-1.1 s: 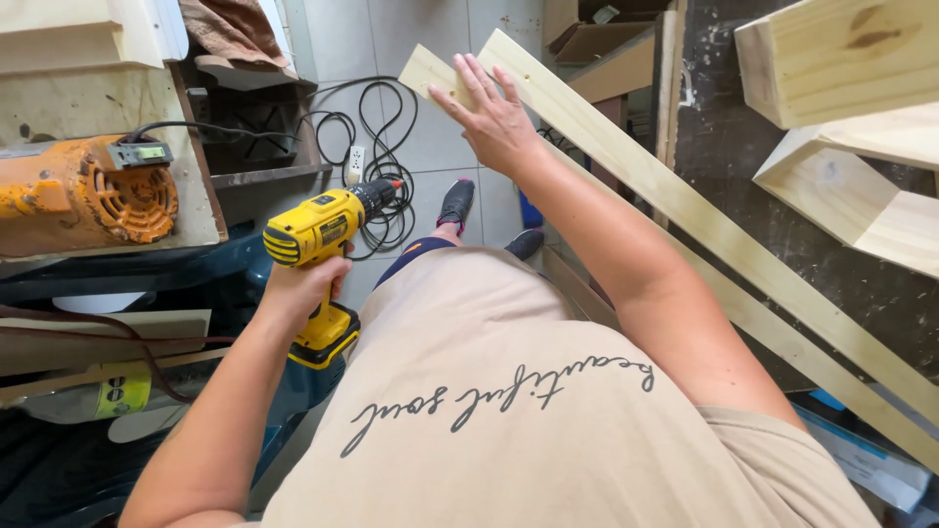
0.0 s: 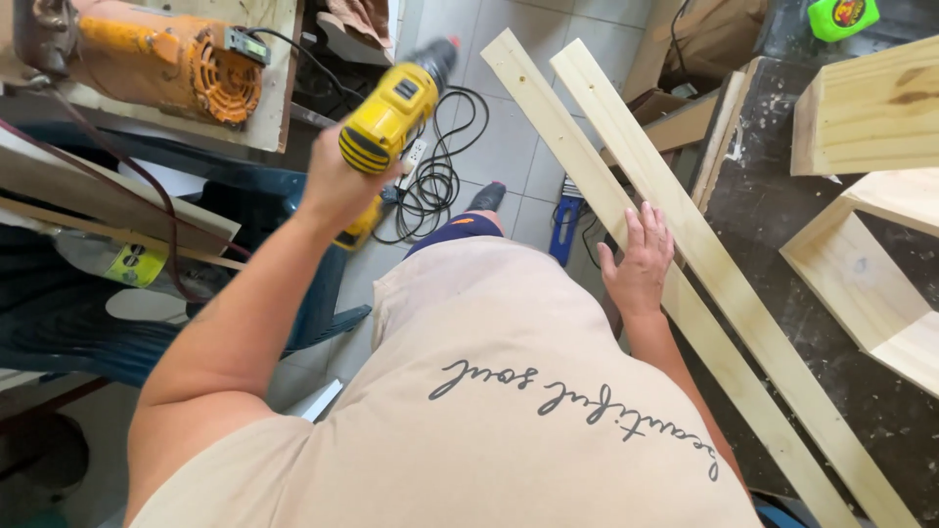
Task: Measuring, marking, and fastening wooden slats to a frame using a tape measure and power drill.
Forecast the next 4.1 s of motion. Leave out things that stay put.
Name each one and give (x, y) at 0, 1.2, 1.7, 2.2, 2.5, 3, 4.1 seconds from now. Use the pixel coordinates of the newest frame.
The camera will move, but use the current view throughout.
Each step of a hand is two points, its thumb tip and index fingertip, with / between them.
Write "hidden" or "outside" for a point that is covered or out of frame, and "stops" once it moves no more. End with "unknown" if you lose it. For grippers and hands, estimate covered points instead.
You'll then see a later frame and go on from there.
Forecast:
yellow cordless drill: (387, 125) hidden hidden outside outside outside hidden
right hand: (600, 248)/(626, 212) (415, 99)/(429, 39) (432, 74)/(430, 34) (534, 115)/(536, 114) (567, 177)/(575, 166) (605, 209)/(679, 189) (496, 106)/(497, 82)

